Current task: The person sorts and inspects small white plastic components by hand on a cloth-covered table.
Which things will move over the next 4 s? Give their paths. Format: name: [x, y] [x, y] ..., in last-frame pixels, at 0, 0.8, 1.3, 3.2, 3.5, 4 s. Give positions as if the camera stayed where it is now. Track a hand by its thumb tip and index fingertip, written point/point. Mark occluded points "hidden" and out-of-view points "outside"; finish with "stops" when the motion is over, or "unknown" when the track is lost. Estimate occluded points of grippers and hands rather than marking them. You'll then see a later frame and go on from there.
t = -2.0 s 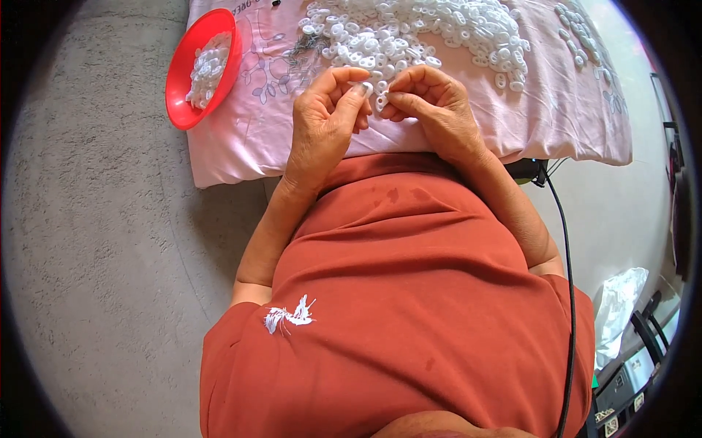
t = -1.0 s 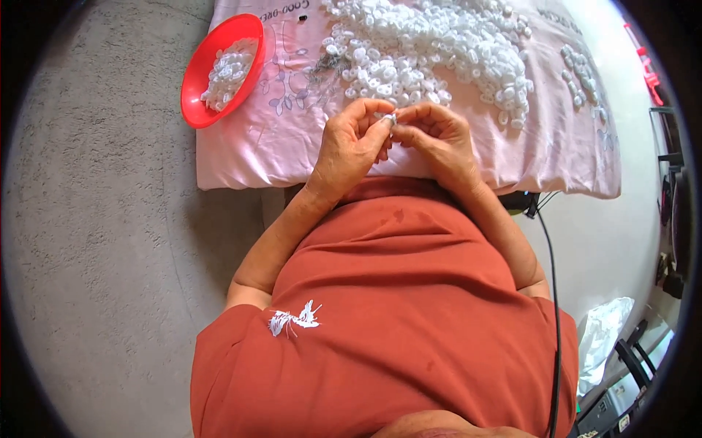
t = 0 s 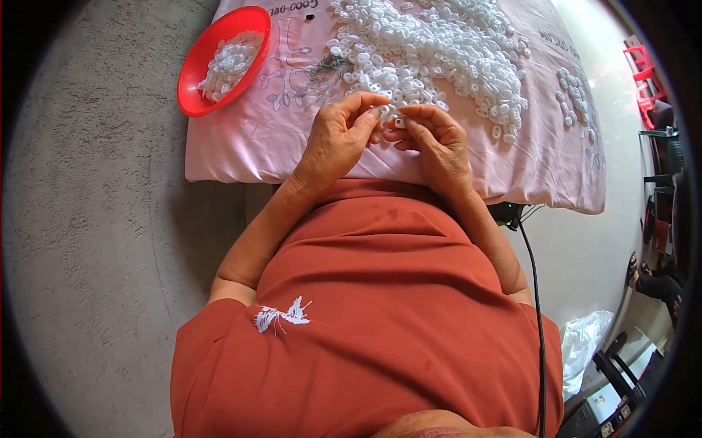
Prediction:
white plastic oval component: [386, 112] [392, 119] stops
left hand: [377, 112]/[387, 107] [383, 110]/[392, 109] [383, 116]/[393, 115] [381, 123]/[391, 120] [380, 126]/[387, 122] [380, 123]/[386, 117]
right hand: [411, 120]/[402, 109] [404, 128]/[402, 111] [401, 132]/[398, 113] stops

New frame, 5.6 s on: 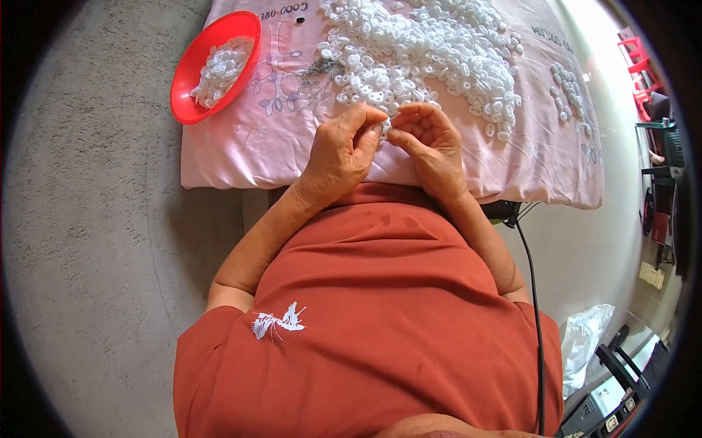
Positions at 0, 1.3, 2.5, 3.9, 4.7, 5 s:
white plastic oval component: [385, 127] [400, 114] [394, 119] [406, 118] stops
left hand: [376, 128]/[381, 120] [398, 133]/[406, 101] [392, 132]/[393, 114] [401, 127]/[405, 117] [404, 121]/[406, 113] [400, 120]/[403, 113]
right hand: [393, 134]/[399, 109] [409, 126]/[407, 107] [402, 130]/[399, 110] [413, 127]/[412, 114] stops

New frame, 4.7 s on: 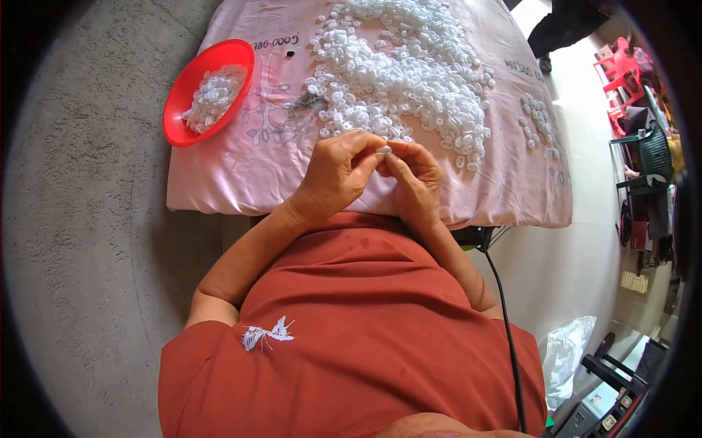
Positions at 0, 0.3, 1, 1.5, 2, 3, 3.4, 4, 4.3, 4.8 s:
white plastic oval component: hidden hidden hidden hidden hidden hidden [350, 142] [360, 153] [368, 161] [404, 145]
left hand: [382, 155]/[383, 148] [377, 154]/[380, 147] [345, 150]/[334, 126] [367, 150]/[373, 137] [366, 157]/[374, 152] [276, 110]/[278, 101] [347, 146]/[348, 135] [355, 155]/[359, 148] [361, 167]/[362, 159] [348, 129]/[352, 124]
right hand: [389, 157]/[389, 143] [385, 158]/[384, 142] [387, 157]/[384, 137] [383, 159]/[384, 135] [379, 164]/[378, 142] [402, 150]/[401, 135] [400, 149]/[399, 137] [378, 156]/[374, 145] [380, 158]/[374, 149] [414, 145]/[410, 138]

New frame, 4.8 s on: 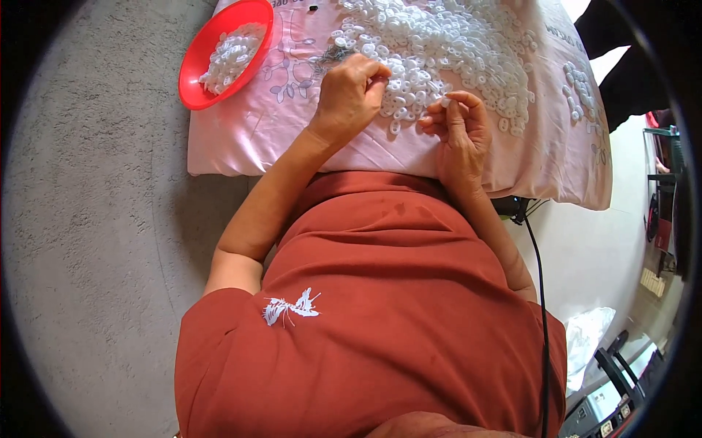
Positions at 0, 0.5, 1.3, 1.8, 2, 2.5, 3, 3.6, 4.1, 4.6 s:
white plastic oval component: [444, 102] [448, 99] [445, 99] [442, 100] [442, 100] [422, 104] stops
white plastic oval component: hidden hidden hidden hidden [411, 108] [398, 110] [400, 110] [401, 105] [398, 106] [387, 114]
left hand: [382, 83]/[386, 78] [391, 91]/[394, 85] [397, 109]/[400, 105] [400, 105]/[401, 98] [402, 112]/[405, 103] [395, 114]/[395, 104] [402, 120]/[400, 104] [402, 116]/[404, 99] [401, 116]/[399, 100] [386, 121]/[387, 108]
right hand: [455, 103]/[451, 95] [454, 103]/[451, 93] [451, 103]/[450, 92] [448, 103]/[446, 91] [448, 103]/[444, 90] [418, 112]/[415, 96] [408, 117]/[405, 104] [416, 113]/[410, 100] [424, 109]/[416, 97] [429, 108]/[418, 97]

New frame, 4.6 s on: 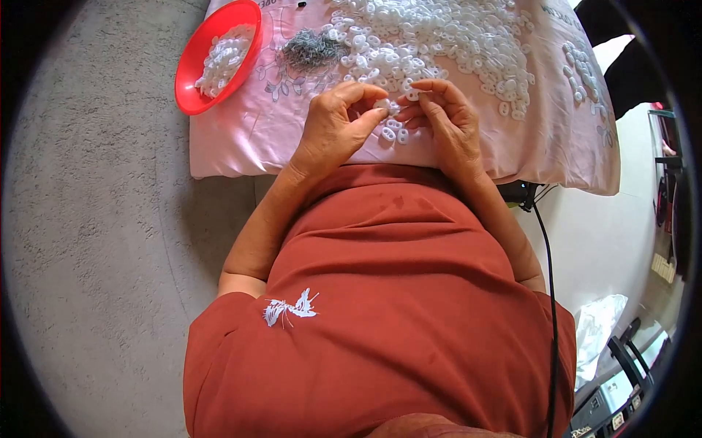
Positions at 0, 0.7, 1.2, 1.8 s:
white plastic oval component: [412, 94] [427, 89] [424, 90] [418, 95]
white plastic oval component: [382, 105] [364, 113] [353, 119] [353, 119]
left hand: [380, 112]/[381, 99] [377, 119]/[380, 114] [322, 98]/[325, 92] [324, 87]/[320, 84]
right hand: [424, 96]/[411, 85] [431, 95]/[424, 75] [427, 98]/[420, 79] [422, 100]/[423, 87]

